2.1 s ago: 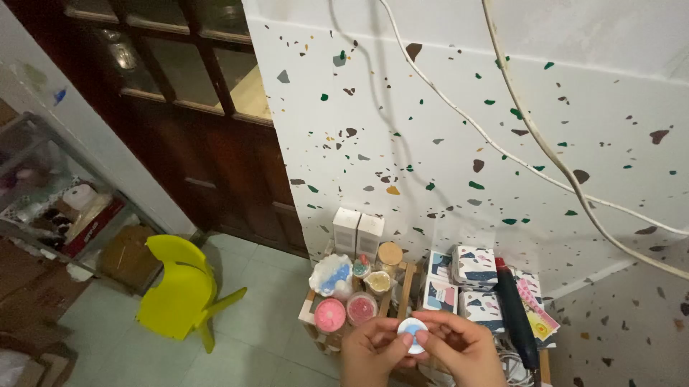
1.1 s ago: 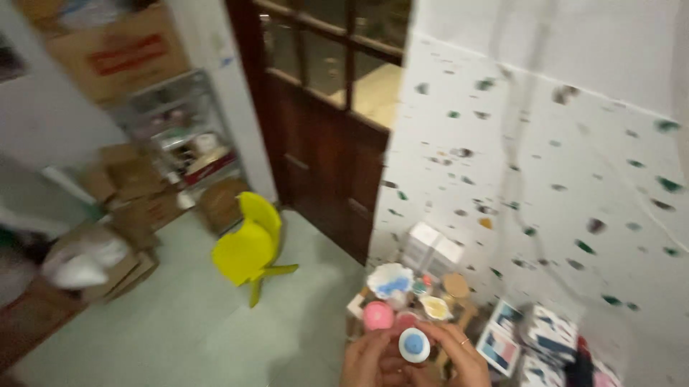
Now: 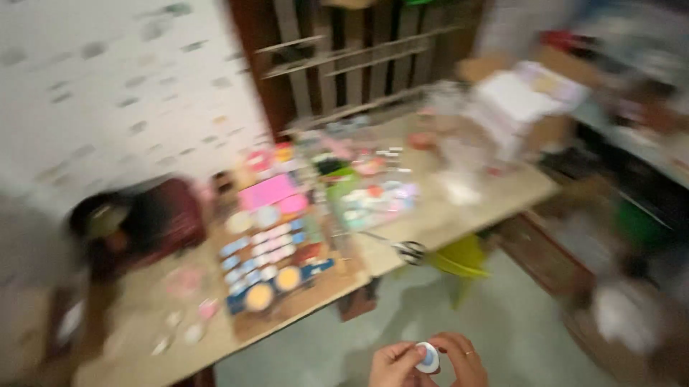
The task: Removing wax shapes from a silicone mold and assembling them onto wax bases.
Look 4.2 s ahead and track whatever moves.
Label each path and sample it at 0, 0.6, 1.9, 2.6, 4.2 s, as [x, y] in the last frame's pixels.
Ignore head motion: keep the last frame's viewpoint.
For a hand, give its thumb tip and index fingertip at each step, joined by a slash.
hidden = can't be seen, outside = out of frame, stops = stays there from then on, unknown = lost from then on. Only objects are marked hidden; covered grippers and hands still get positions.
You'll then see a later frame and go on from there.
small round white and blue wax piece: [426, 357] [176, 332] [24, 353] stops
left hand: [420, 353]/[428, 354] [260, 351]/[270, 348] [120, 376]/[153, 352] [82, 343]/[130, 310] outside
right hand: [426, 368]/[429, 346] [281, 340]/[283, 317] [175, 382]/[173, 368] [104, 375]/[76, 360] [215, 369]/[208, 354]

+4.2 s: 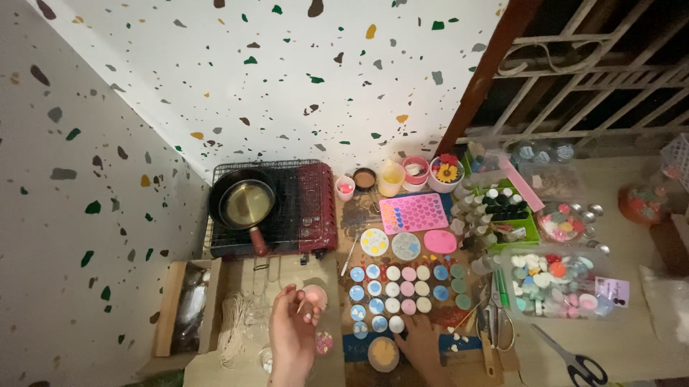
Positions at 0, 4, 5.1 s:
pink oval silicone mold: [439, 241] [435, 238] [469, 321]
left hand: [290, 293]/[292, 285] [384, 277]/[386, 262] [471, 318]/[471, 303]
right hand: [395, 336]/[401, 317] [438, 236]/[440, 228] [497, 353]/[513, 332]

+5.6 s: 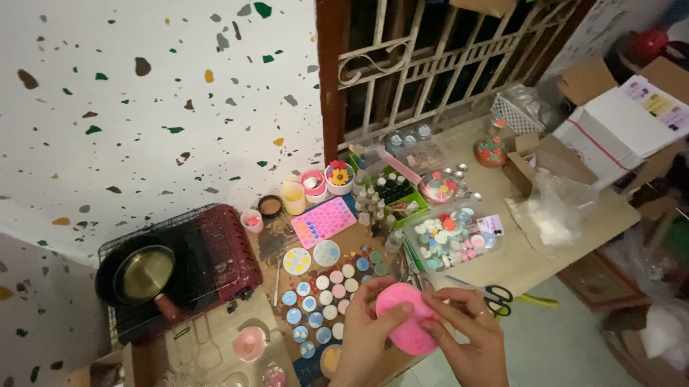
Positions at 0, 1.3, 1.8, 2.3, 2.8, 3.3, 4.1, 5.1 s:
pink oval silicone mold: [408, 318] [414, 328] [407, 320] [415, 308] [407, 303] [398, 312] [397, 316] [391, 312]
handful of small pink wax shapes: hidden hidden [446, 322] [461, 333] [478, 346] hidden hidden hidden
left hand: [403, 310]/[393, 283] [408, 309]/[406, 291] [401, 304]/[399, 294] [384, 287]/[398, 285] [382, 288]/[389, 282] [380, 292]/[390, 288] [385, 296]/[394, 298] [376, 295]/[388, 291]
right hand: [423, 326]/[423, 301] [433, 328]/[422, 315] [445, 339]/[452, 328] unknown

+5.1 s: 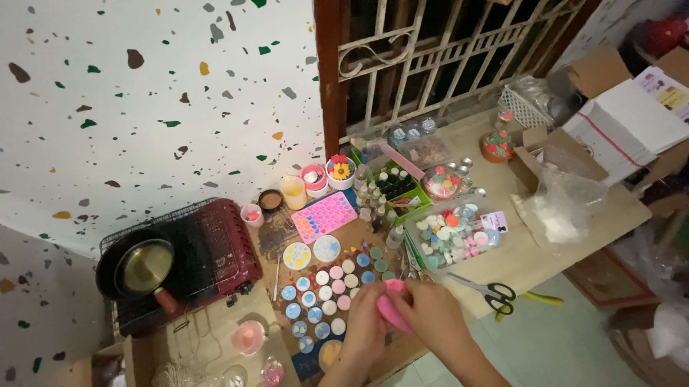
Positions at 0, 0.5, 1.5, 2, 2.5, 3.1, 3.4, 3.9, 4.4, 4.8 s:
pink oval silicone mold: [392, 305] [398, 305] [384, 300] [384, 295] [382, 293] [380, 289] [375, 288] [362, 284] [372, 285] [369, 288]
handful of small pink wax shapes: hidden hidden [437, 311] [410, 317] hidden hidden hidden [414, 313] [406, 318] [398, 318]
left hand: [377, 289]/[389, 284] [369, 285]/[386, 281] [364, 288]/[369, 276] [371, 291]/[371, 282] [369, 294]/[367, 280] [368, 288]/[357, 275] [355, 282]/[359, 277] [344, 281]/[347, 276] [357, 283]/[355, 275] [356, 285]/[351, 273]
right hand: [394, 297]/[405, 300] [406, 317]/[402, 293] [437, 291]/[430, 308] [400, 292]/[393, 317] [392, 287]/[392, 313] [391, 292]/[387, 306] [429, 290]/[427, 313] [420, 279]/[384, 270] [396, 287]/[379, 306] [386, 285]/[374, 311]

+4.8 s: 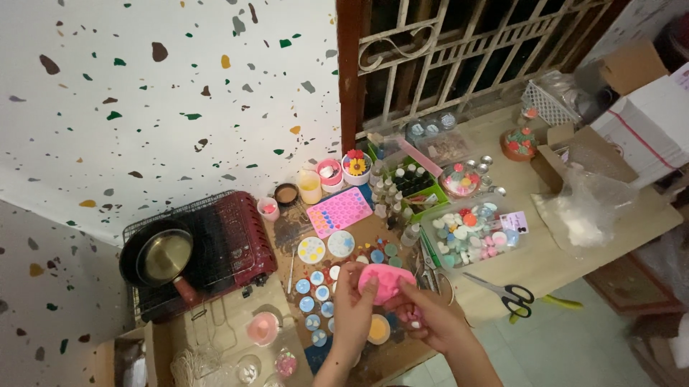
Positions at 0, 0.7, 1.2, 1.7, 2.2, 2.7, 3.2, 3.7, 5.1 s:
pink oval silicone mold: [386, 284] [388, 287] [388, 285] [389, 283] [393, 284] [392, 284] [390, 281] [387, 279] [370, 286]
handful of small pink wax shapes: [415, 315] [416, 320] [423, 317] [420, 320] [416, 316] [417, 319] [427, 319] hidden [419, 330]
left hand: [374, 280]/[369, 267] [375, 284]/[371, 272] [375, 281]/[371, 275] [374, 280]/[367, 271] [382, 282]/[372, 272] [377, 280]/[371, 272] [378, 280]/[369, 272] [375, 279]/[366, 276] [343, 287]/[350, 277]
right hand: [403, 282]/[390, 307] [404, 294]/[395, 311] [415, 293]/[399, 306] [409, 291]/[400, 315] [409, 288]/[399, 309] [403, 297]/[398, 314] [415, 299]/[403, 310] [405, 296]/[397, 309] [421, 319]/[416, 321]

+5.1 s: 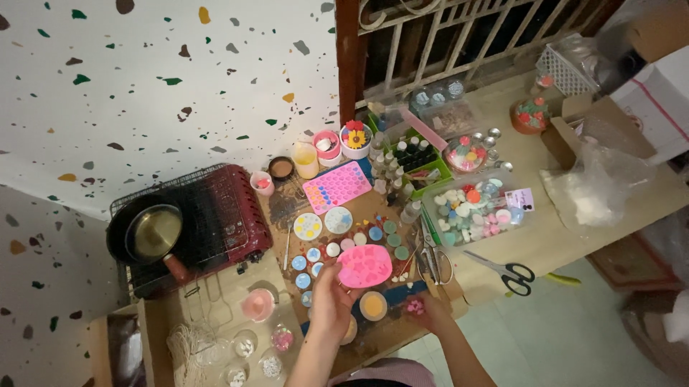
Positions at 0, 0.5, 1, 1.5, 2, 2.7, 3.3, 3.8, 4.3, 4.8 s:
pink oval silicone mold: [364, 266] [368, 268] [373, 268] [393, 274] stops
single small pink wax flower: hidden hidden hidden hidden hidden hidden hidden [395, 285] [447, 250] [462, 245]
left hand: [336, 267]/[343, 256] [340, 268]/[347, 260] [347, 265]/[356, 259] [366, 270]/[376, 267] [365, 269]/[374, 264] [369, 269]/[376, 266] [365, 269]/[371, 265] [359, 268]/[368, 265] stops
right hand: [417, 294]/[412, 296] [414, 288]/[408, 297] [420, 287]/[424, 279] [384, 289]/[387, 271] [382, 299]/[388, 279] [383, 301]/[386, 288] [381, 301]/[393, 274] [392, 298]/[397, 279] [439, 262]/[445, 244] [457, 255]/[462, 237]

